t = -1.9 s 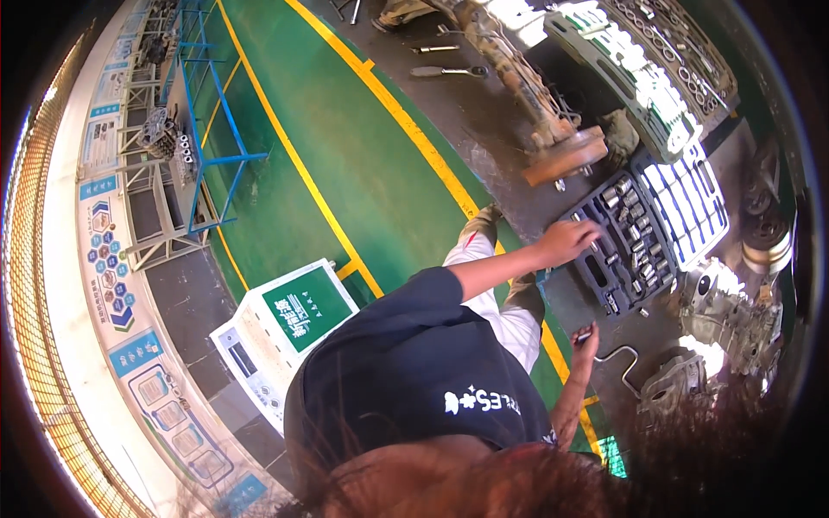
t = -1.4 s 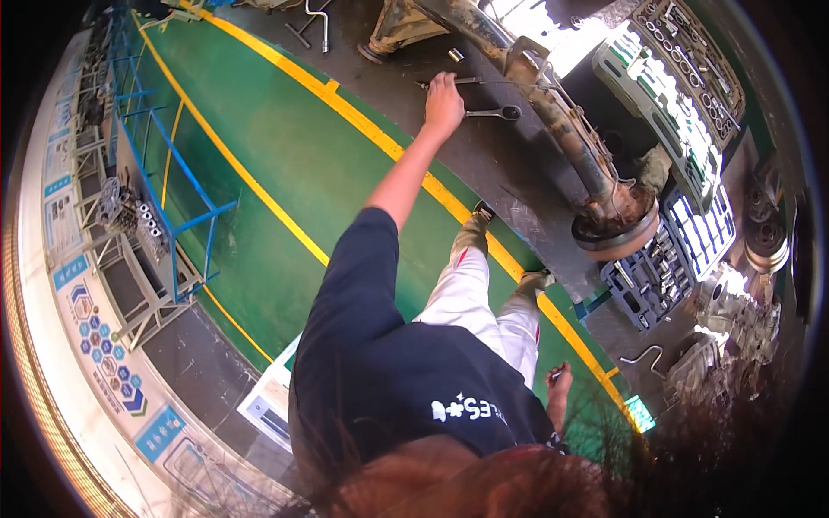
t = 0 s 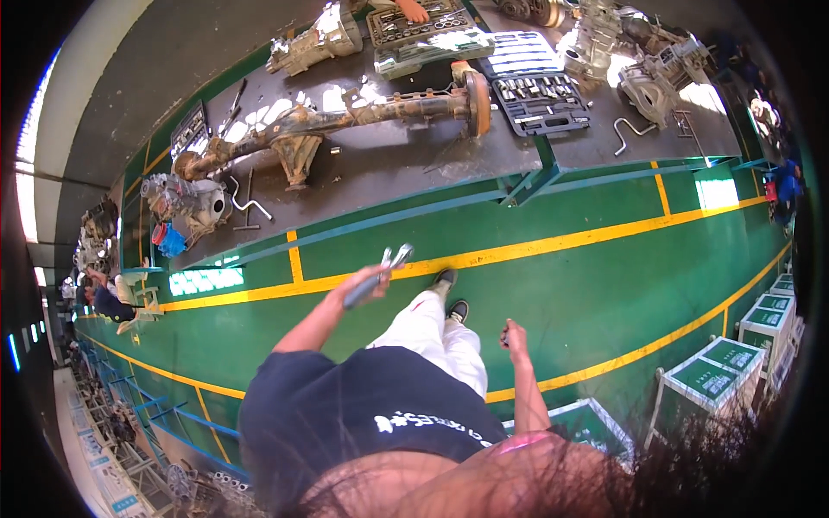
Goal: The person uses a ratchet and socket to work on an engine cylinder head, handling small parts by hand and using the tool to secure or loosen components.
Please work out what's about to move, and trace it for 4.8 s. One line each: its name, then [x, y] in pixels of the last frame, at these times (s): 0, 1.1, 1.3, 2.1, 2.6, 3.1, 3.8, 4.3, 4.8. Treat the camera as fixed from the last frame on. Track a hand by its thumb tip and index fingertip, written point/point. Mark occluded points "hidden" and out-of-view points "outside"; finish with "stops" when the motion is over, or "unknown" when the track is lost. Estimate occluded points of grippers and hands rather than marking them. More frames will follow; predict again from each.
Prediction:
ratchet wrench with dark grip: [378, 276] [159, 415] [142, 424] [111, 393] [98, 377] [87, 374] [85, 380] [76, 374] [75, 367]
chrome extension bar: [385, 262] [160, 416] [146, 429] [115, 391] [101, 373] [88, 365] [88, 377] [79, 372] [77, 365]
chrome socket: [505, 337] hidden hidden [103, 369] [94, 374] [85, 365] [84, 373] [80, 368] [75, 361]
left hand: [386, 268]/[400, 268] [151, 410]/[157, 412] [137, 423]/[141, 422] [108, 388]/[111, 390] [98, 374]/[101, 376] [87, 374]/[87, 368] [85, 382]/[85, 378] [75, 376]/[76, 374] [74, 370]/[74, 368]
right hand: [509, 320]/[505, 329] [313, 358]/[314, 361] [204, 331]/[207, 334] [105, 373]/[105, 371] [95, 378]/[96, 375] [83, 361]/[84, 363] [84, 375]/[84, 374] [81, 369]/[80, 369] [76, 362]/[74, 361]

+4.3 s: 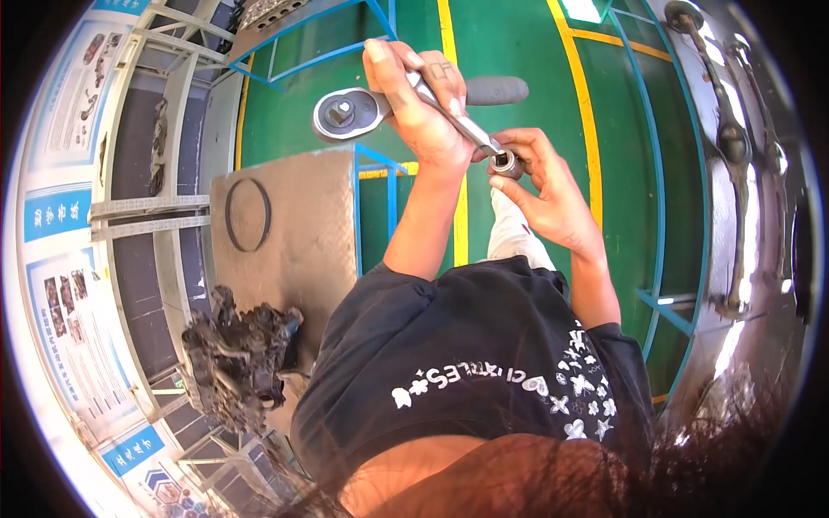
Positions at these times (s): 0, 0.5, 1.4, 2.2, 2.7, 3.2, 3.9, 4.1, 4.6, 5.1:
ratchet wrench with dark grip: [421, 100] outside hidden hidden hidden hidden hidden hidden outside outside
chrome extension bar: [453, 115] outside hidden hidden hidden hidden hidden hidden outside outside
chrome socket: [506, 163] outside hidden hidden hidden hidden hidden hidden hidden outside
left hand: [361, 55]/[415, 62] outside unknown
right hand: [496, 181]/[496, 137] outside unknown

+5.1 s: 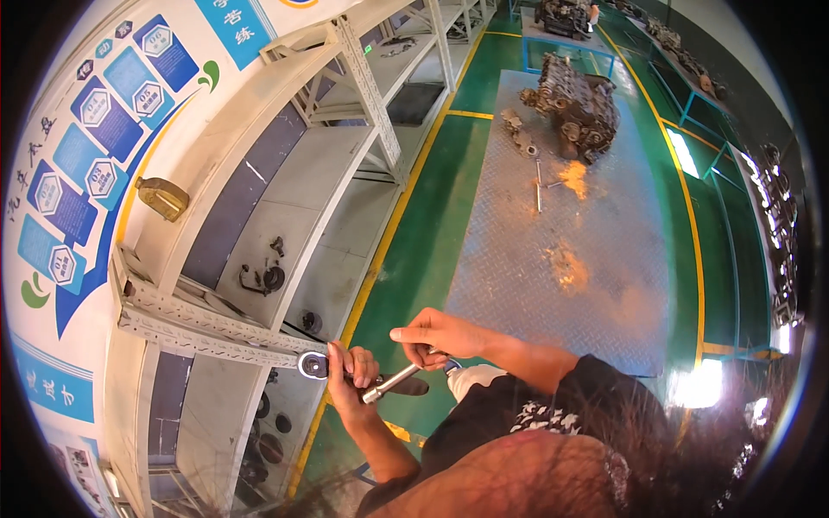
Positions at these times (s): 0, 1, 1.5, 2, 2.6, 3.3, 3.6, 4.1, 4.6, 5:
ratchet wrench with dark grip: [364, 376] [272, 280] [281, 201] [361, 123] [394, 58] [436, 31] [467, 28] [511, 41] [528, 57] [536, 75]
chrome extension bar: [392, 382] [275, 283] [289, 226] [399, 125] [416, 66] [448, 40] [479, 36] [529, 38] [547, 58] [551, 75]
chrome socket: [429, 359] [296, 282] hidden hidden [422, 69] [447, 44] [482, 39] [532, 37] [555, 58] [563, 76]
left hand: [328, 344]/[348, 365] [269, 261]/[272, 278] [289, 181]/[285, 197] [366, 97]/[383, 107] [401, 51]/[412, 53] [442, 25]/[452, 28] [471, 22]/[480, 29] [513, 26]/[526, 34] [532, 42]/[542, 50] [538, 63]/[545, 69]
right hand: [396, 330]/[423, 365] [287, 257]/[281, 290] [294, 220]/[296, 224] [398, 126]/[394, 132] [414, 67]/[420, 65] [446, 41]/[452, 39] [477, 36]/[481, 36] [498, 50]/[499, 54] [520, 68]/[519, 71] [531, 83]/[533, 88]

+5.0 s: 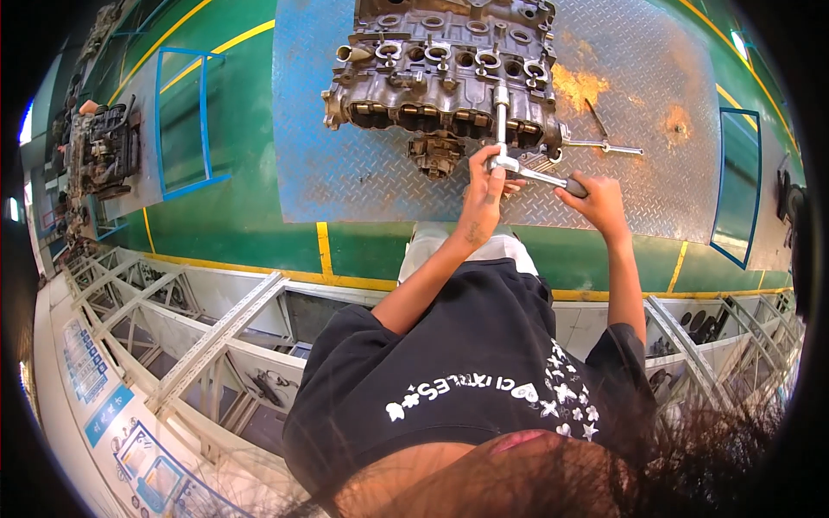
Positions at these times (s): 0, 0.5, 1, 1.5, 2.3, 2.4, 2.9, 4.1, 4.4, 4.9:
ratchet wrench with dark grip: [538, 176] [555, 162] [516, 185] [551, 155] [562, 171] [555, 176] [440, 153] [544, 150] [549, 144] [434, 163]
left hand: [500, 168]/[493, 144] [526, 145]/[527, 156] [551, 144]/[535, 155] [489, 141]/[507, 145] [528, 133]/[528, 141] [528, 134]/[526, 141] [390, 149]/[383, 137] [510, 154]/[520, 161] [510, 147]/[520, 159] [468, 177]/[474, 173]
right hand: [561, 190]/[578, 186] [572, 172]/[595, 149] [519, 196]/[519, 203] [562, 151]/[579, 120] [629, 169]/[612, 155] [617, 175]/[598, 164] [377, 159]/[384, 136] [617, 127]/[577, 112] [619, 124]/[579, 105] [362, 164]/[379, 147]

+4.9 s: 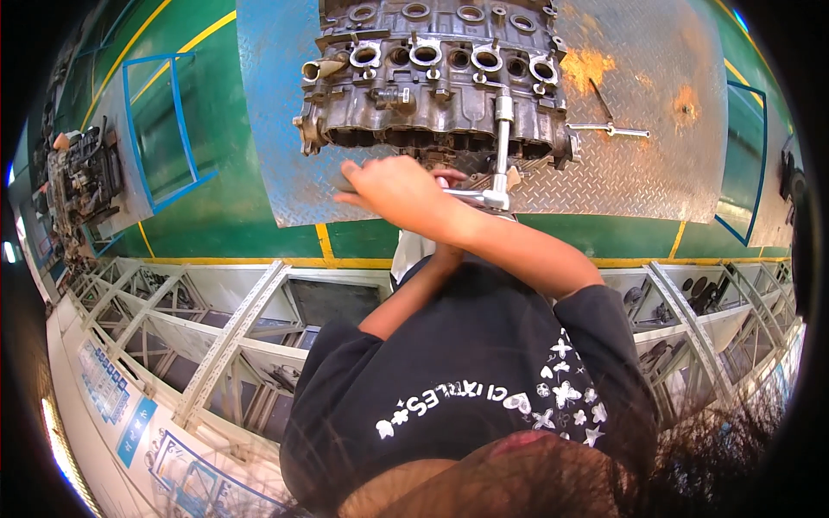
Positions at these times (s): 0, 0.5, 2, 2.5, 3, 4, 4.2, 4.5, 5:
ratchet wrench with dark grip: [427, 193] [513, 157] [427, 185] [579, 188] [438, 188] [457, 188] [472, 183] [583, 187] [437, 182]
chrome extension bar: [503, 154] hidden [506, 162] [502, 139] [504, 148] [515, 154] [526, 196] [514, 138] [507, 144]
chrome socket: [504, 109] hidden [506, 119] [501, 108] [505, 111] [511, 129] [521, 175] [511, 113] [513, 111]
left hand: [465, 194]/[472, 186] [511, 215]/[502, 172] [504, 169]/[496, 146] [529, 188]/[529, 168] [490, 156]/[504, 148] [522, 194]/[523, 168] [526, 194]/[522, 163] [537, 185]/[545, 166] [512, 163]/[510, 140]
right hand: [348, 205]/[365, 179] [550, 133]/[508, 95] [336, 199]/[360, 173] [659, 199]/[632, 180] [352, 209]/[374, 183] [355, 199]/[373, 172] [398, 172]/[402, 144] [646, 190]/[622, 160] [384, 206]/[379, 177]

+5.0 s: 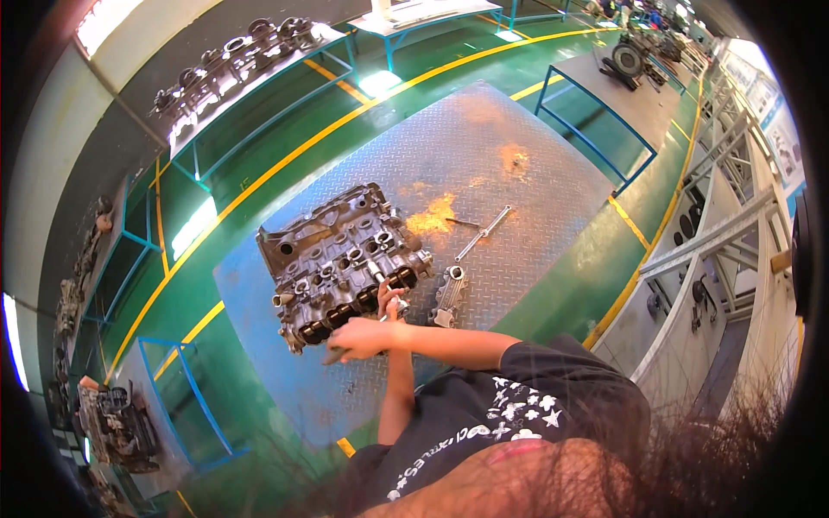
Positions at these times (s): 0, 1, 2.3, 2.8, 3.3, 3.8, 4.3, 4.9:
ratchet wrench with dark grip: [367, 333] [386, 304] [353, 332] [358, 333] [356, 332] [350, 328] [356, 331] [395, 272]
chrome socket: [374, 269] hidden [358, 277] [362, 272] [364, 271] [361, 274] [363, 272] [368, 271]
left hand: [400, 296]/[393, 287] [398, 293]/[393, 292] [393, 302]/[397, 294] [388, 296]/[383, 279] [377, 300]/[373, 277] [378, 296]/[382, 281] [383, 292]/[385, 279] [405, 286]/[400, 278]
right hand: [344, 360]/[332, 345] [368, 302]/[367, 291] [352, 340]/[342, 332] [361, 336]/[345, 326] [363, 332]/[343, 326] [353, 335]/[338, 321] [357, 342]/[340, 332] [380, 273]/[390, 254]

